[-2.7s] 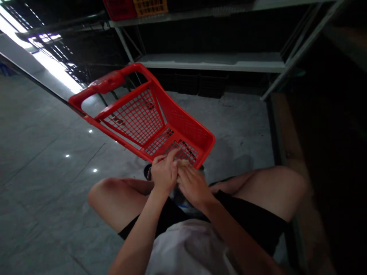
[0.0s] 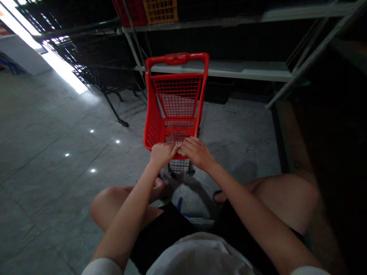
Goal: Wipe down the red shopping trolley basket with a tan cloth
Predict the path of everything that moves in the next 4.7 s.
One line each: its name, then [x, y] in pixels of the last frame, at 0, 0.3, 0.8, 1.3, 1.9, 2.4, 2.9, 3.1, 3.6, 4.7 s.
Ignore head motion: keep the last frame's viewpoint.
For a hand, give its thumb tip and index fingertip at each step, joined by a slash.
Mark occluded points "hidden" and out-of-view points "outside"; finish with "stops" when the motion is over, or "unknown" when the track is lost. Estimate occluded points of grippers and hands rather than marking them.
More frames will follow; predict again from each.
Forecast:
red shopping trolley: [175, 115] [195, 108] [210, 111] [225, 111] [244, 114] [237, 114] [221, 126] [216, 123] [208, 117] [189, 111]
tan cloth: [182, 148] [205, 129] [207, 135] [201, 133] [269, 118] [217, 134] [266, 126] [259, 118] [213, 149] [204, 123]
left hand: [181, 144]/[174, 149] [198, 137]/[191, 141] [186, 137]/[182, 142] [186, 122]/[191, 127] [211, 128]/[202, 136] [206, 138]/[205, 132] [200, 164]/[194, 161] [202, 158]/[196, 153] [202, 148]/[195, 148] [186, 141]/[181, 148]
right hand: [183, 151]/[178, 148] [205, 128]/[204, 127] [212, 142]/[204, 133] [207, 135]/[200, 132] [271, 120]/[267, 114] [214, 143]/[216, 128] [272, 127]/[264, 120] [265, 121]/[260, 109] [204, 157]/[204, 147] [200, 128]/[200, 122]

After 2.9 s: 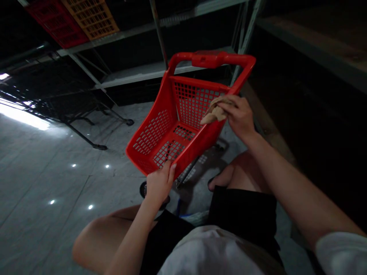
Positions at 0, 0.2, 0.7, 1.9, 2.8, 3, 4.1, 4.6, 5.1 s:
red shopping trolley: [185, 122] [179, 120] [173, 117] [154, 117] [149, 126] [149, 127] [157, 127] stops
tan cloth: [217, 111] [210, 105] [185, 145] [170, 124] [175, 126] [174, 134] [183, 120] [182, 102] [187, 121]
left hand: [173, 165]/[170, 164] [174, 159]/[169, 156] [170, 150]/[167, 151] [155, 148]/[155, 155] [149, 171]/[147, 183] [149, 171]/[147, 183] [171, 112]/[176, 114] [172, 115]/[174, 117] [173, 115]/[176, 118]
right hand: [221, 110]/[214, 105] [215, 106]/[208, 97] [180, 156]/[176, 147] [168, 130]/[167, 124] [180, 119]/[177, 118] [176, 135]/[175, 133] [182, 122]/[182, 118] [181, 102]/[181, 102] [183, 115]/[183, 116]

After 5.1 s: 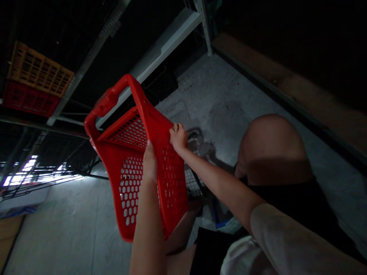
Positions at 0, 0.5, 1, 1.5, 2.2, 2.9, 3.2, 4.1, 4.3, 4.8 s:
red shopping trolley: [142, 162] [142, 160] [141, 157] [140, 154] [146, 153] [150, 134] [146, 137] [133, 150] [124, 173] [133, 170]
tan cloth: [175, 128] [179, 137] [184, 145] [178, 145] [181, 141] [184, 136] [182, 174] [179, 193] [179, 214] [156, 196]
left hand: [149, 140]/[158, 136] [150, 141]/[158, 137] [151, 140]/[162, 134] [152, 138]/[161, 133] [158, 141]/[166, 135] [161, 116]/[169, 115] unknown
right hand: [167, 125]/[167, 126] [181, 143]/[182, 141] [186, 139]/[183, 139] [178, 152]/[176, 145] unknown

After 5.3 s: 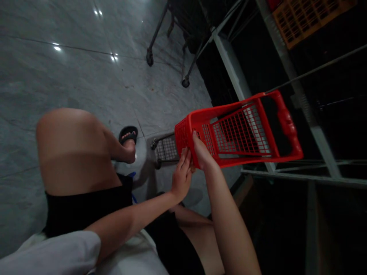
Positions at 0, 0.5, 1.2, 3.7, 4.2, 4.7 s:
red shopping trolley: [224, 137] [219, 123] [211, 127] hidden [235, 166] [237, 169]
tan cloth: [188, 159] [185, 121] [182, 155] [239, 127] [203, 172] [233, 135]
left hand: [188, 168]/[190, 151] [185, 122]/[186, 106] [178, 152]/[178, 138] [234, 120]/[249, 101] [201, 176]/[206, 163] [230, 129]/[244, 117]
right hand: [194, 130]/[183, 133] [189, 111]/[182, 112] [190, 116]/[178, 121] unknown

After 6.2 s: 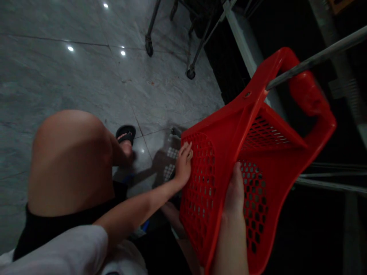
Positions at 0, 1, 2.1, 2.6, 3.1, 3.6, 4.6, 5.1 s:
red shopping trolley: [238, 168] [243, 161] [229, 182] [243, 185] [314, 271] [260, 200] [237, 175] [233, 150]
tan cloth: [188, 154] [195, 204] [204, 185] [193, 233] outside [180, 257] [228, 234] [237, 174]
left hand: [190, 154]/[192, 143] [204, 229]/[220, 216] [207, 214]/[205, 211] [195, 272]/outside outside [223, 233]/[222, 216] [200, 214]/[183, 203] [195, 215]/[185, 205]
right hand: [233, 160]/[217, 153] [241, 154]/[224, 140] [232, 234]/[234, 226] [227, 226]/[231, 221] outside [172, 261]/[182, 247] [221, 237]/[224, 226] [237, 176]/[256, 158]

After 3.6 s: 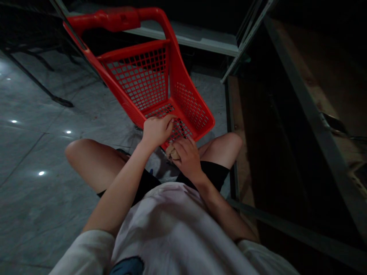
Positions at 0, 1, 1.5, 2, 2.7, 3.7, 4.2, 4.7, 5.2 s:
red shopping trolley: [155, 88] [133, 92] [107, 85] [84, 77] [90, 80] [86, 80] [92, 85] [87, 83] [83, 83]
tan cloth: [173, 151] [191, 121] [168, 93] [133, 70] hidden [119, 57] [133, 88] [121, 63] [135, 91]
left hand: [172, 120]/[174, 117] [154, 126]/[150, 134] [149, 128]/[148, 132] [116, 108]/[111, 100] [112, 94]/[102, 92] [126, 97]/[118, 98] [131, 103]/[122, 101] [128, 101]/[120, 99] [124, 100]/[117, 99]
right hand: [171, 156]/[168, 147] [191, 126]/[185, 120] [168, 94]/[163, 75] [135, 71]/[128, 54] unknown

